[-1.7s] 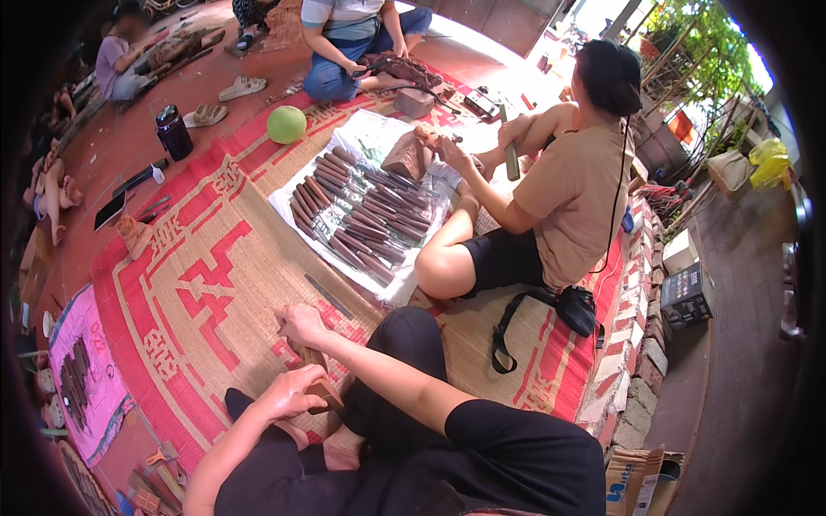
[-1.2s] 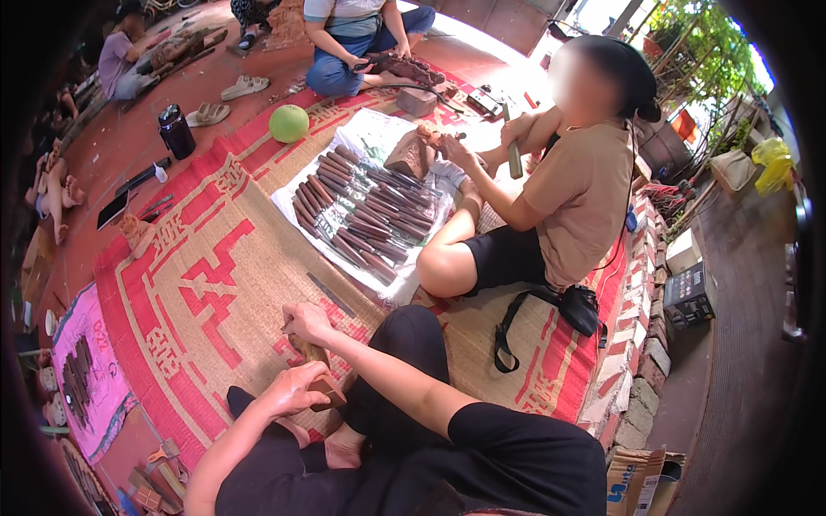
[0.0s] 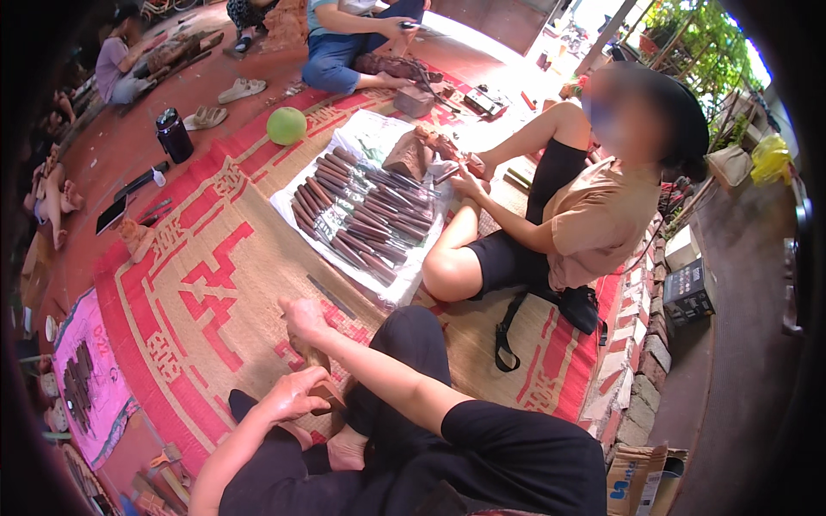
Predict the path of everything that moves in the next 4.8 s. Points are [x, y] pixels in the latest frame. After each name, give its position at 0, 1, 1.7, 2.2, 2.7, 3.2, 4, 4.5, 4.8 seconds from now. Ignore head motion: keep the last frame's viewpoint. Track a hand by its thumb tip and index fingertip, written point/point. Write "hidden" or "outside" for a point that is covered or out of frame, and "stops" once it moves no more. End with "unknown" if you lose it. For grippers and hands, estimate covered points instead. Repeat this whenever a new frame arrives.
thin metal scraper blade: [284, 316] [290, 327] [289, 311] [289, 312] [285, 319] [292, 321] [298, 319] [296, 323] [307, 309]
right hand: [286, 318]/[291, 311] [287, 339]/[288, 332] [286, 312]/[293, 308] [288, 316]/[294, 310] [282, 325]/[289, 319] [289, 324]/[295, 320] [298, 323]/[299, 319] [293, 329]/[295, 326] [303, 308]/[305, 311]

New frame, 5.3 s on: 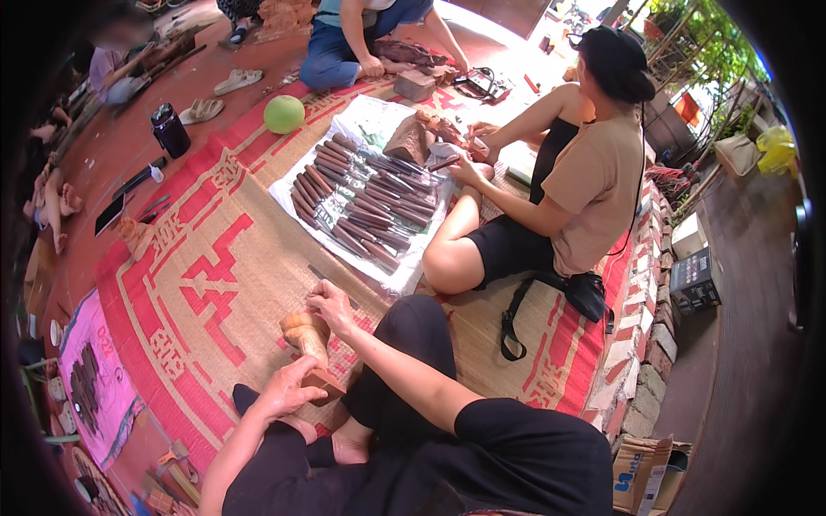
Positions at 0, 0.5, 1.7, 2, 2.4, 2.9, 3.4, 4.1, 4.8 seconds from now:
thin metal scraper blade: [312, 297] [304, 305] [313, 299] [325, 299] [324, 299] [299, 315] [307, 313] [294, 312] [292, 316]
right hand: [306, 300]/[307, 300] [301, 308]/[303, 307] [310, 292]/[312, 293] [323, 298]/[322, 297] [323, 298]/[321, 296] [298, 321]/[300, 316] [298, 324]/[306, 318] [295, 317]/[299, 313] [291, 319]/[297, 315]

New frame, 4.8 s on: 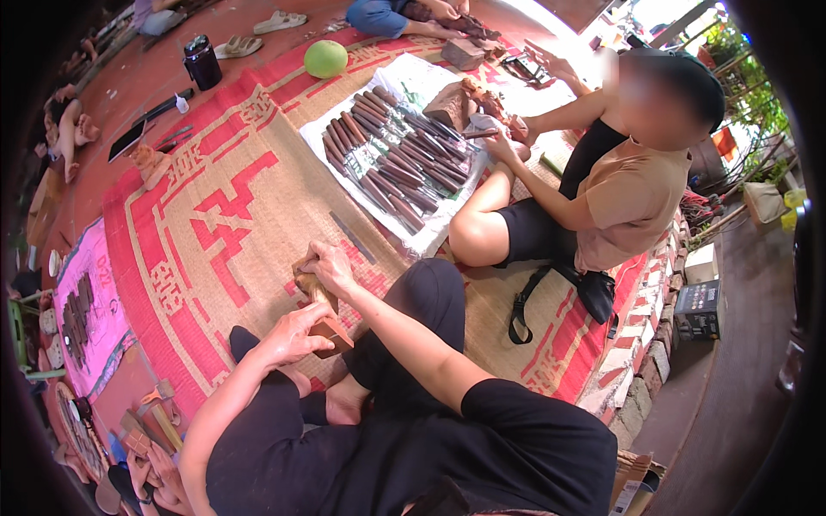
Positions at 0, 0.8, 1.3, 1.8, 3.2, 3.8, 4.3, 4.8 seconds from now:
thin metal scraper blade: [307, 261] [307, 255] [297, 265] [295, 267] [294, 267] [295, 257] [290, 264] [298, 262]

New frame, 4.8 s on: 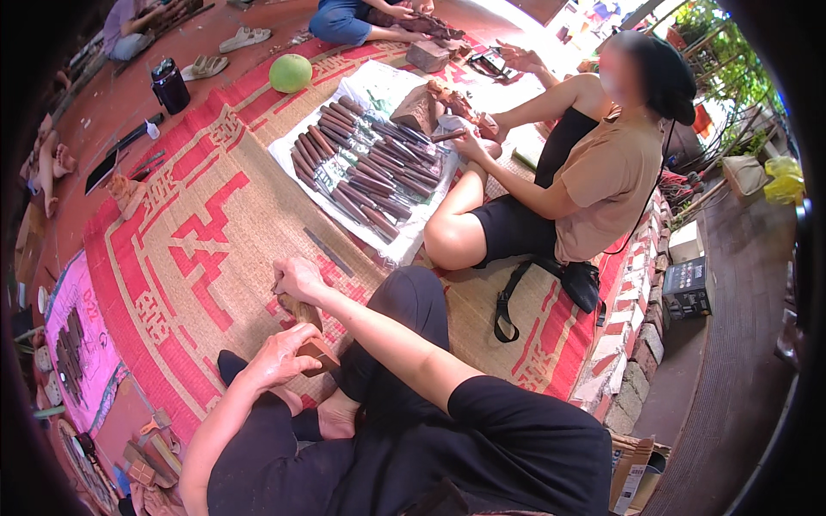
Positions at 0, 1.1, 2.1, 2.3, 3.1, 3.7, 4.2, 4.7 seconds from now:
right hand: [276, 289]/[281, 280] [273, 291]/[280, 283] [277, 290]/[283, 282] [273, 283]/[282, 274] [286, 289]/[291, 280] [275, 271]/[285, 264] [279, 271]/[286, 265] [273, 278]/[282, 271]

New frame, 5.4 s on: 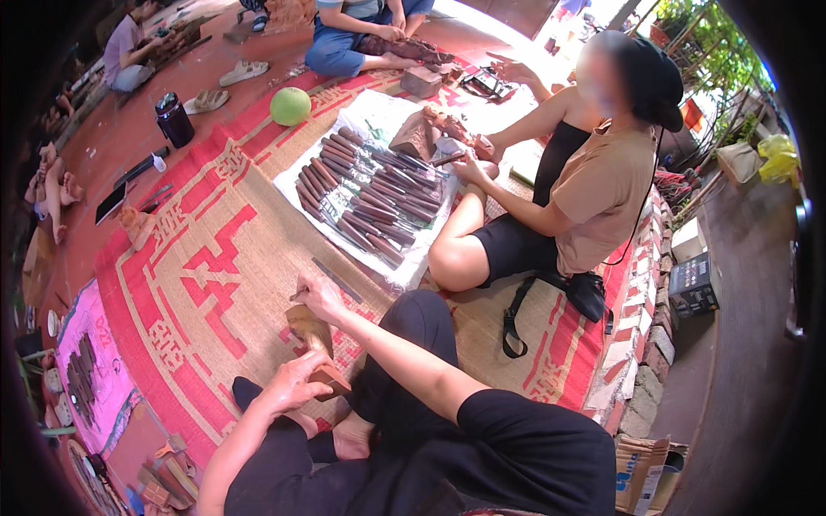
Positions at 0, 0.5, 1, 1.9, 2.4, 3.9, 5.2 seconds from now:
thin metal scraper blade: [298, 293] [291, 296] [290, 309] [297, 309] [300, 301] [300, 289] hidden
right hand: [295, 300]/[302, 295] [287, 301]/[297, 296] [288, 312]/[296, 306] [292, 314]/[301, 308] [295, 310]/[301, 303] [296, 295]/[305, 293] [286, 312]/[284, 308]

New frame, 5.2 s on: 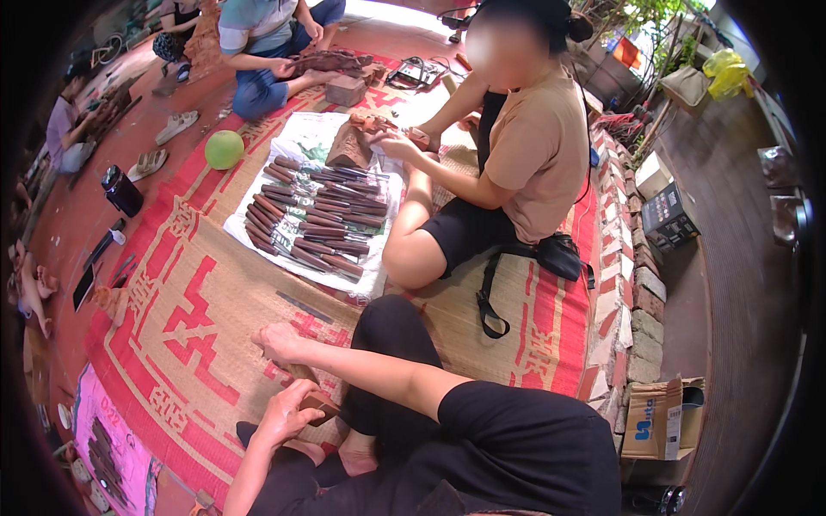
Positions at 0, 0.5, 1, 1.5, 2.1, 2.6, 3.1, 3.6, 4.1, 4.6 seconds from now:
thin metal scraper blade: hidden hidden hidden hidden hidden hidden [269, 344] [270, 345] [269, 334] [270, 322]
right hand: [266, 349]/[264, 346] [266, 339]/[265, 335] [268, 330]/[268, 323] [265, 334]/[266, 326] [264, 334]/[267, 327] [263, 346]/[264, 338] [269, 349]/[272, 340] [269, 351]/[272, 343] [268, 339]/[274, 331] [265, 329]/[273, 321]

